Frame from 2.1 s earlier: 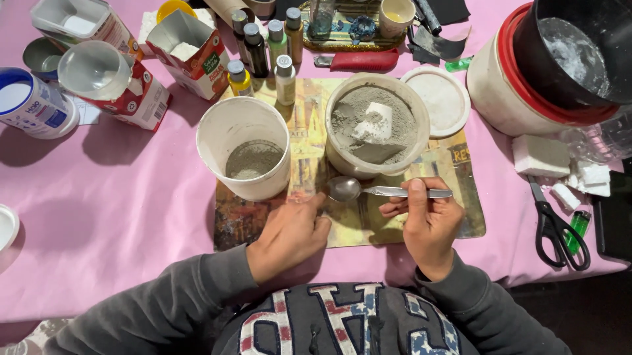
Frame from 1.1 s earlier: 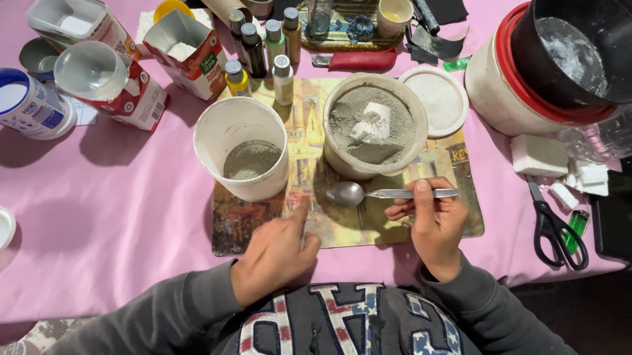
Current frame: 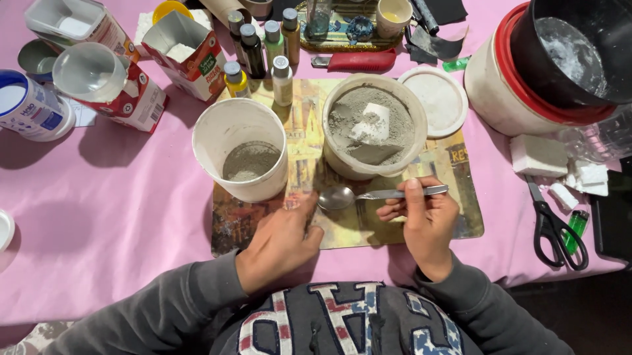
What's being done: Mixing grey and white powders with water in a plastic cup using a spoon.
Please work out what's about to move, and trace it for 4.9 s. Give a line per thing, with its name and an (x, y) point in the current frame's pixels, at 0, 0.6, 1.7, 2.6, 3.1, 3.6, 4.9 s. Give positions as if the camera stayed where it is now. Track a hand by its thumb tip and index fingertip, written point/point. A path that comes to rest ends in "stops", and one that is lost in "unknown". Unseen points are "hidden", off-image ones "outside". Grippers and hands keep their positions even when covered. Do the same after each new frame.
metal spoon: (382, 194) (384, 189) (380, 192) (400, 155) (422, 193) (375, 193) (406, 203)
left hand: (315, 226)/(312, 189) (322, 220)/(319, 193) (319, 221)/(316, 181) (282, 229)/(276, 205) (305, 228)/(300, 193) (309, 208)/(314, 178) (311, 228)/(302, 195)
right hand: (413, 183)/(401, 189) (413, 181)/(402, 186) (411, 182)/(399, 188) (466, 144)/(437, 154) (475, 205)/(456, 196) (410, 180)/(402, 186) (456, 216)/(444, 206)

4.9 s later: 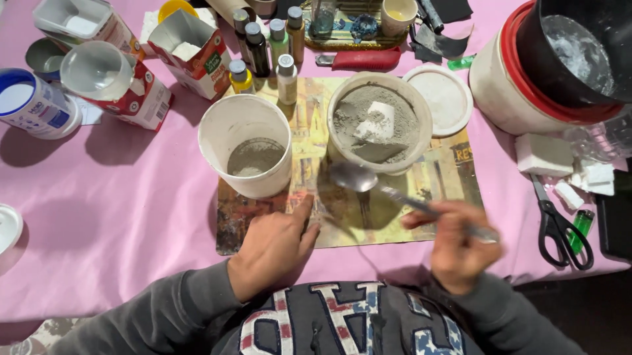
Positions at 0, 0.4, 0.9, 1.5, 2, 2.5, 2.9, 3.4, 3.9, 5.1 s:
metal spoon: (411, 202) (370, 205) (396, 195) (323, 154) (501, 129) (515, 136) (527, 136) (440, 124) (480, 109) hidden
white plastic cup: (246, 145) (246, 145) (246, 145) (246, 145) (246, 145) (294, 187) (310, 199) stops
white round lid: (438, 100) (438, 100) (438, 100) (438, 100) (438, 100) (438, 100) (438, 100) (444, 93) (468, 72) (383, 119)
left hand: (315, 227)/(306, 194) (325, 226)/(310, 188) (314, 220)/(304, 176) (290, 224)/(288, 215) (278, 212)/(222, 173) (307, 228)/(231, 137) (282, 230)/(264, 106) (265, 99)/(301, 102) (286, 82)/(313, 92) (345, 92)/(343, 97)
right hand: (462, 215)/(450, 205) (390, 217)/(382, 208) (435, 199)/(415, 196) (414, 187)/(392, 170) (584, 139)/(540, 145) (607, 143)/(563, 143) (554, 97)/(532, 105) (436, 131)/(439, 120) (466, 109)/(475, 100) (416, 162)/(433, 96)

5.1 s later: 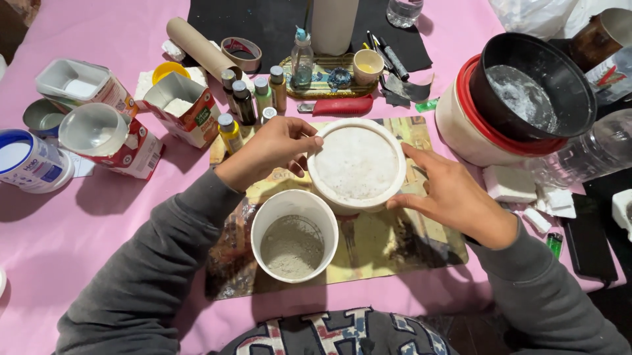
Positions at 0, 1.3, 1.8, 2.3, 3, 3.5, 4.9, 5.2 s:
metal spoon: hidden hidden hidden (504, 255) (456, 219) (518, 214) (455, 16) (446, 36)
small tub of grey powder: (354, 177) (351, 176) (353, 180) (350, 184) (364, 162) (392, 118) (387, 113) (387, 113)
white round lid: (357, 163) (352, 163) (355, 168) (361, 171) (373, 151) (402, 103) (392, 99) (392, 99)
black plastic bowl: (533, 88) (533, 88) (533, 88) (533, 88) (533, 88) (533, 88) (422, 41) (413, 42)
left hand: (321, 141)/(321, 144) (324, 188)/(337, 109) (316, 207)/(338, 115) (355, 227)/(392, 130) (371, 196)/(400, 111) (416, 145)/(421, 61) (209, 229)/(195, 193) (211, 232)/(199, 196)
right hand: (387, 200)/(396, 142) (376, 197)/(394, 129) (369, 217)/(388, 138) (468, 233)/(463, 217) (442, 170)/(427, 178) (563, 157)/(546, 155) (445, 41)/(450, 41) (438, 47)/(445, 33)

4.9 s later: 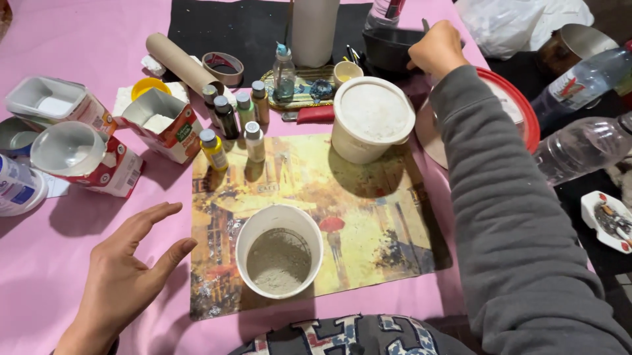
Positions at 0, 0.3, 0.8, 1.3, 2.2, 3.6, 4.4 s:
metal spoon: (427, 27) (419, 46) hidden hidden hidden (445, 271) (498, 231)
black plastic bowl: (397, 51) (387, 52) (385, 76) stops
large tub of white powder: (456, 126) (456, 126) (463, 120) (460, 122) (486, 101) (395, 238) (393, 227)
red lid with label: (492, 113) (492, 113) (479, 104) (475, 106) (508, 70) (398, 234) (434, 171)
left hand: (190, 245)/(174, 208) (191, 249)/(178, 212) (218, 246)/(213, 216) (215, 248)/(207, 219) (219, 225)/(217, 196) (351, 304)/(340, 271) (355, 326)/(338, 302)
right hand: (418, 51)/(423, 51) (412, 57)/(418, 43) (447, 147)/(471, 139) (442, 135)/(463, 121) (510, 128)/(542, 104) (387, 318)/(382, 287) (479, 206)/(497, 185)

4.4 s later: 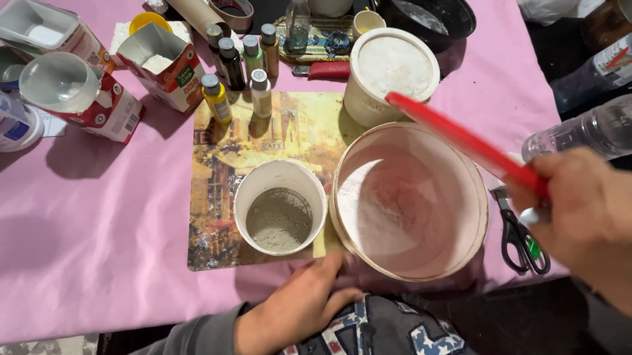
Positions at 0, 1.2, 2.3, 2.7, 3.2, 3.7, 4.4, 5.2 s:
metal spoon: (531, 216) (612, 114) (519, 170) (492, 186) (464, 185) (471, 185) (475, 189) (454, 184)
white plastic cup: (280, 208) (280, 208) (278, 211) (297, 227) (305, 223) (311, 221) (317, 221) (323, 220)
red lid with label: (469, 144) (537, 82) (482, 61) stops
left hand: (358, 297)/(343, 272) (362, 323)/(361, 298) (304, 259)/(231, 189) (315, 265)/(244, 191) (318, 266)/(254, 192) (311, 268)/(265, 191) (316, 268)/(274, 188) (317, 266)/(280, 183)
right hand: (514, 187)/(540, 166) (574, 96)/(597, 85) unknown

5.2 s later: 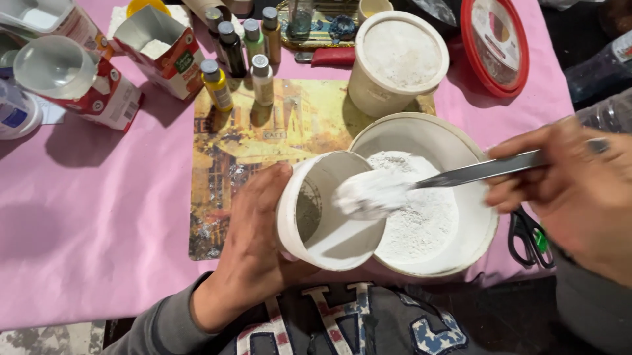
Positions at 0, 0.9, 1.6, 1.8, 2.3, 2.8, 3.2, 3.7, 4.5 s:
metal spoon: (469, 175) (498, 178) (467, 179) (470, 177) (469, 174) (449, 177) (461, 178) (468, 176) (364, 211)
left hand: (322, 258)/(284, 171) (329, 260)/(272, 179) (334, 265)/(270, 174) (331, 261)/(271, 173) (330, 261)/(272, 173) (327, 256)/(272, 171) (320, 244)/(271, 170) (322, 243)/(272, 168) (329, 261)/(278, 173)
right hand: (566, 134)/(509, 158) (577, 158)/(532, 173) (531, 156)/(496, 170) (534, 156)/(498, 169) (535, 154)/(499, 166) (500, 151)/(470, 169) (522, 152)/(490, 168) (533, 151)/(499, 166) (406, 262)/(398, 223)

